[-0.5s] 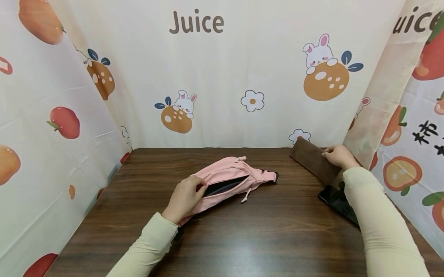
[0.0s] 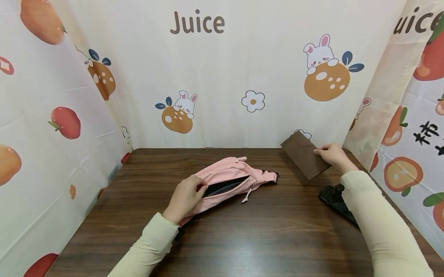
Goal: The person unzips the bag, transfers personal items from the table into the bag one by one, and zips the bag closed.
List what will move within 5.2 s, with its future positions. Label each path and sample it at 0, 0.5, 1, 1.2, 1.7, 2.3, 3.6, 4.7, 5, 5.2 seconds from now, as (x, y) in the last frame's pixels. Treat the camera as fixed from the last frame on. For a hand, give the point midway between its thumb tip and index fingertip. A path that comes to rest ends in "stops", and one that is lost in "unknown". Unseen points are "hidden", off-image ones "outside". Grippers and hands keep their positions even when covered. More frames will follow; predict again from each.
brown leather wallet: (305, 155) (298, 155) (281, 156) (277, 159) (268, 172) (261, 191) (240, 207) (237, 198) (235, 195) (232, 193)
right hand: (318, 151) (307, 153) (292, 156) (292, 160) (284, 172) (272, 192) (252, 206) (251, 198) (248, 196) (247, 193)

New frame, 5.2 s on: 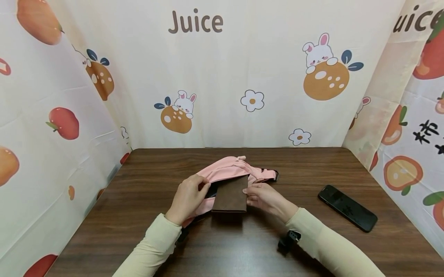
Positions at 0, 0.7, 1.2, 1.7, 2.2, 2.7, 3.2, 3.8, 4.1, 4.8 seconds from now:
brown leather wallet: (231, 193) (225, 188) (219, 189) hidden hidden hidden hidden hidden hidden hidden
left hand: (208, 186) (210, 186) (211, 186) (211, 186) (211, 187) (213, 191) (211, 191) (196, 186) (195, 192) (195, 196)
right hand: (246, 193) (238, 186) (227, 185) (217, 185) (216, 187) (227, 189) (232, 190) (223, 193) (212, 199) (191, 213)

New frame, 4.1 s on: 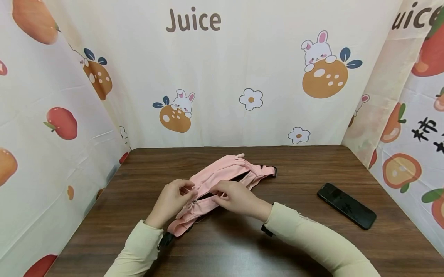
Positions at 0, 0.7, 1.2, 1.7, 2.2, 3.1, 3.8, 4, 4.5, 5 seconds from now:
right hand: (211, 198) (190, 212) (192, 213) (193, 212) (192, 210) (205, 202) (217, 197) (218, 196) (229, 189) (235, 183)

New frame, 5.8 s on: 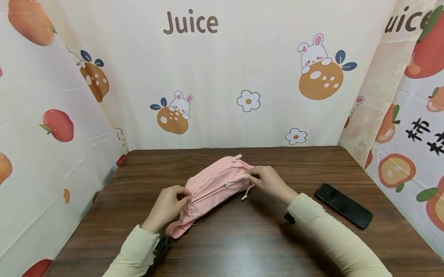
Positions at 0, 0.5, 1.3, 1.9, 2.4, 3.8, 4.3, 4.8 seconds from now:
left hand: (190, 199) (190, 199) (189, 199) (190, 200) (189, 200) (191, 203) (192, 201) (203, 189)
right hand: (245, 178) (250, 175) (259, 171) (270, 166) (273, 168) (270, 195) (265, 185) (254, 173)

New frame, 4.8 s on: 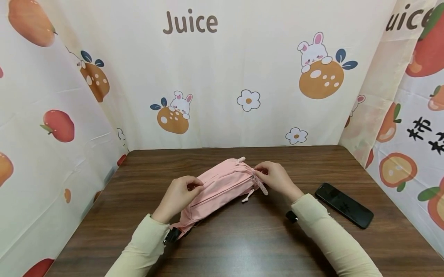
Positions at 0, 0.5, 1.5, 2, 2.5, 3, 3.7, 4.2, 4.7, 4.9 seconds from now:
pink waist bag: (218, 189) (218, 189) (225, 189) (227, 191) (227, 190) (225, 191) (221, 190) (219, 189) stops
left hand: (203, 189) (225, 170) (245, 154) (245, 160) (241, 163) (235, 161) (237, 160) (232, 158) (227, 160) (225, 163)

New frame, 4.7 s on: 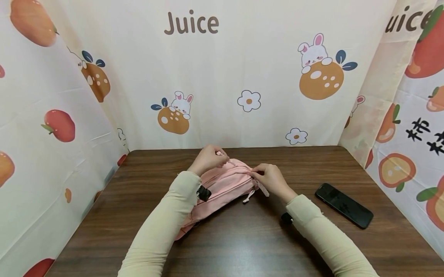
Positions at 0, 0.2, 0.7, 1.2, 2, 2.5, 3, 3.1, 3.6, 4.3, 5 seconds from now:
left hand: (228, 160) (225, 163) (218, 169) (212, 173) (198, 181) (185, 189) (172, 198) (171, 199) (167, 210) (166, 218) (172, 220)

